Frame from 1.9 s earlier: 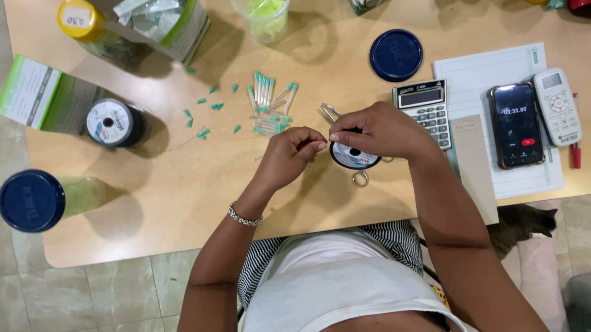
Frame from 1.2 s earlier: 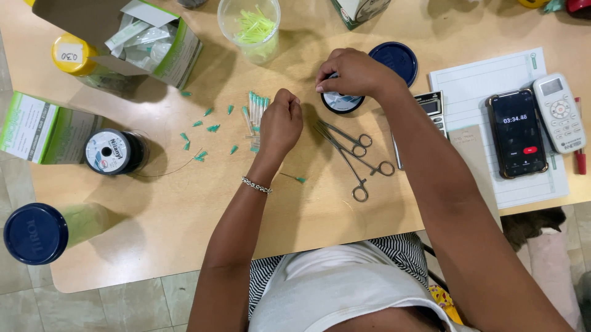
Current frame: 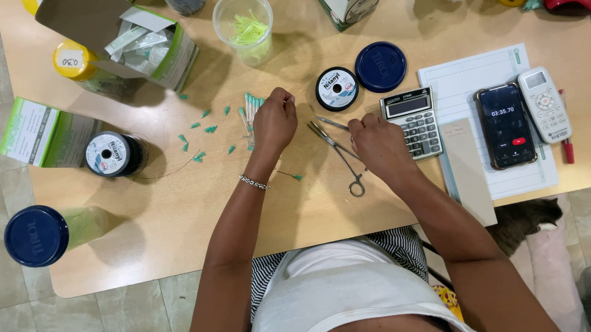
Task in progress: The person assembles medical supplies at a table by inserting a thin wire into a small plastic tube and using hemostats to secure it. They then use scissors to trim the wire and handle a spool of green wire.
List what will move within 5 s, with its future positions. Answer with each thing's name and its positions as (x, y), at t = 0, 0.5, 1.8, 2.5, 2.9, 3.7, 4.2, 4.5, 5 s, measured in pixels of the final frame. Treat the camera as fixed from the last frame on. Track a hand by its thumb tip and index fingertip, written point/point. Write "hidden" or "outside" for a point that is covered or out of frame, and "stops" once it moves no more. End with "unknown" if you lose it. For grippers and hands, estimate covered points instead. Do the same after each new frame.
small steel scissors: (336, 124) (321, 118) (349, 125) stops
needle with green hub: (295, 176) (295, 176) (295, 176) (275, 160) (252, 118) (249, 128) stops
thin piece of nylon line: (294, 96) (294, 96) (303, 204) (295, 145) (291, 114) (277, 146) stops
left hand: (291, 101)/(291, 105) (290, 101)/(292, 105) (307, 204)/(304, 197) (300, 181)/(299, 178) (251, 125)/(246, 108) (250, 131)/(248, 128) stops
right hand: (358, 138)/(360, 132) (308, 117)/(320, 135) (299, 214)/(299, 199) (363, 75)/(360, 74) (293, 114)/(295, 112) (284, 145)/(283, 145) (285, 146)/(282, 149) stops

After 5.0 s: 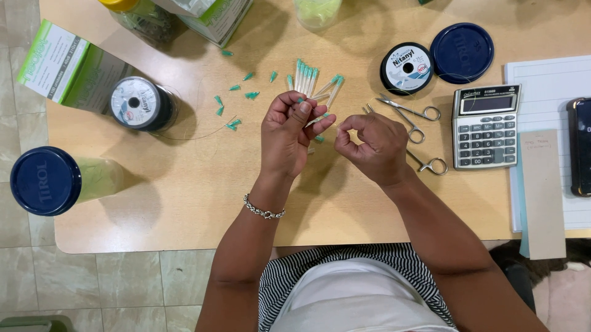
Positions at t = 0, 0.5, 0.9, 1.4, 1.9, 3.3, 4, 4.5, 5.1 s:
needle with green hub: (300, 101) (301, 101) (301, 101) (283, 96) (288, 96) (294, 99) (347, 128) (338, 123) (341, 124)
thin piece of nylon line: (335, 125) (336, 124) (331, 116) (331, 122) (331, 121) (326, 128) (361, 105) (339, 162) (341, 162)
left hand: (305, 103)/(302, 99) (306, 103)/(303, 100) (305, 104)/(302, 100) (287, 97)/(283, 93) (292, 99)/(288, 93) (299, 101)/(295, 94) (347, 133)/(348, 126) (338, 129)/(338, 119) (342, 131)/(342, 121)
right hand: (347, 124)/(344, 128) (345, 122)/(343, 126) (339, 119)/(336, 116) (335, 122)/(340, 120) (333, 125)/(341, 119) (328, 130)/(332, 128) (369, 100)/(365, 100) (402, 76)/(401, 78) (401, 86)/(397, 69)

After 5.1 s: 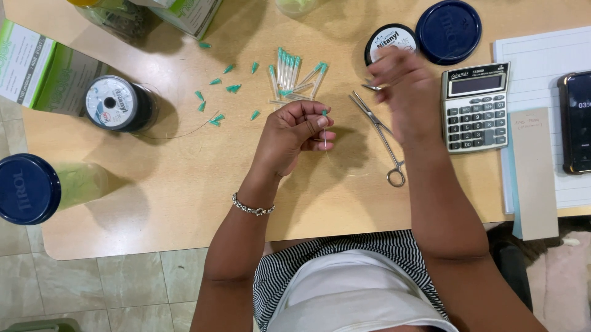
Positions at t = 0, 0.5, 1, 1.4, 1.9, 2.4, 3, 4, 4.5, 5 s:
long steel hemostat: (382, 133) (382, 133) (382, 133) (382, 133) (382, 133) (384, 137) (389, 167) (296, 134) (299, 130) (301, 124)
needle with green hub: (324, 114) (325, 115) (326, 115) (326, 115) (321, 112) (257, 88) (269, 91) (265, 84) (272, 88) (275, 88)
thin piece of nylon line: (327, 153) (329, 103) (330, 100) (328, 106) (325, 107) (268, 89) (280, 90) (280, 77) (288, 78) (292, 80)
left hand: (326, 121)/(325, 111) (326, 120)/(327, 112) (326, 119)/(327, 113) (327, 119)/(327, 112) (322, 117)/(323, 110) (251, 86)/(251, 83) (265, 90)/(263, 86) (258, 88)/(257, 89) (269, 91)/(265, 91) (271, 92)/(273, 86)
right hand: (383, 71)/(379, 53) (329, 103)/(332, 89) (333, 96)/(333, 93) (332, 100)/(335, 102) (334, 101)/(332, 88) (401, 173)/(409, 156) (416, 207)/(428, 170) (301, 191)/(304, 173) (304, 181)/(312, 172) (306, 179)/(319, 167)

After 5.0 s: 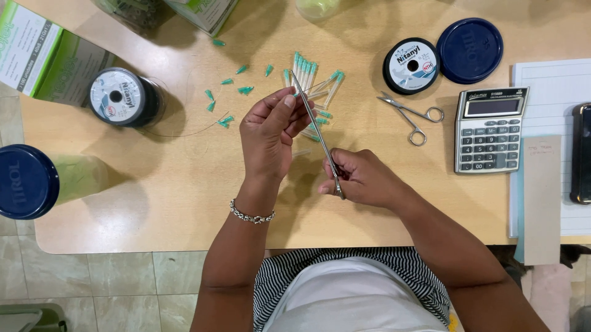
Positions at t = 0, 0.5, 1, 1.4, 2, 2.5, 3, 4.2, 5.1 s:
long steel hemostat: (319, 134) (319, 134) (322, 137) (322, 137) (322, 138) (324, 142) (325, 144) (348, 189) (348, 189)
needle with green hub: (295, 95) (295, 95) (296, 96) (297, 96) (297, 97) (298, 102) (301, 101) (337, 154) hidden
thin piece of nylon line: (314, 88) (314, 87) (315, 89) (315, 88) (315, 88) (315, 96) (317, 95) (355, 159) hidden
left hand: (291, 98)/(293, 93) (293, 99)/(295, 97) (295, 98)/(297, 97) (295, 97)/(297, 99) (295, 98)/(297, 100) (296, 106)/(302, 105) (297, 105)/(302, 102) (333, 168)/(341, 165) (139, 161)/(142, 155)
right hand: (319, 190)/(332, 178) (320, 189)/(334, 178) (321, 194)/(335, 180) (323, 195)/(334, 181) (320, 190)/(334, 184) (333, 205)/(340, 203) (323, 201)/(334, 196) (363, 193)/(369, 181) unknown

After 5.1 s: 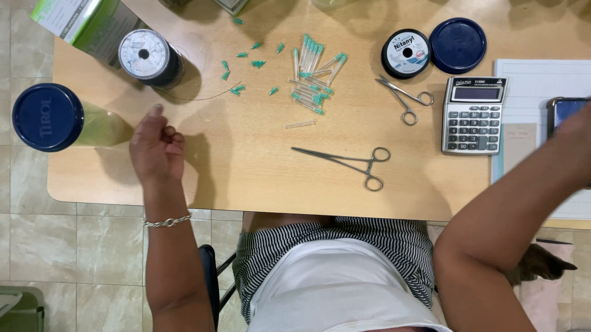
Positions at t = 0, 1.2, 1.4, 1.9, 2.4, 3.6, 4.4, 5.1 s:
thin piece of nylon line: hidden hidden (341, 89) (344, 103) (343, 101) (344, 105) stops
left hand: (161, 109)/(163, 107) (329, 106)/(327, 104) (338, 92)/(338, 87) (343, 103)/(343, 104) (341, 106)/(340, 105) (343, 109)/(342, 108) (344, 111)/(342, 113) (344, 112)/(341, 114)

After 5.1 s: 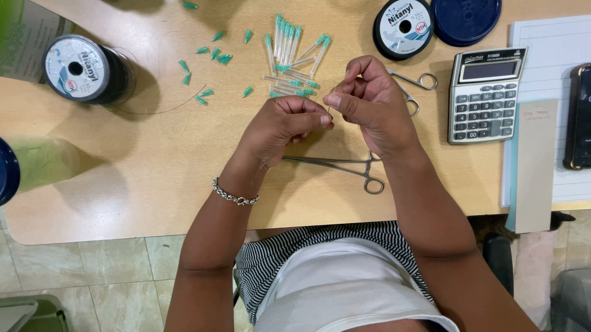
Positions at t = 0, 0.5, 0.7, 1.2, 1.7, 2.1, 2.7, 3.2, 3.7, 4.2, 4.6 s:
long steel hemostat: (336, 164) (336, 164) (336, 164) (336, 164) (336, 164) (336, 164) (332, 165) (348, 167) (377, 147) (335, 122) (334, 126)
thin piece of nylon line: (330, 113) (330, 113) (330, 112) (331, 112) (332, 112) (331, 112) (318, 103) (312, 98) (309, 91) (321, 101) (320, 102)
left hand: (329, 120)/(326, 120) (330, 121)/(329, 119) (331, 121)/(329, 120) (331, 120)/(329, 121) (330, 120)/(330, 120) (330, 120)/(330, 119) (317, 105)/(315, 101) (312, 102)/(312, 93) (305, 96)/(304, 86) (318, 109)/(317, 101) (315, 111)/(315, 102)
right hand: (329, 99)/(349, 80) (333, 97)/(348, 80) (334, 94)/(350, 75) (334, 93)/(352, 75) (335, 93)/(353, 74) (334, 93)/(352, 75) (363, 177)/(362, 151) (391, 194)/(387, 162) (354, 231)/(353, 189) (365, 194)/(318, 178) (373, 193)/(326, 180)

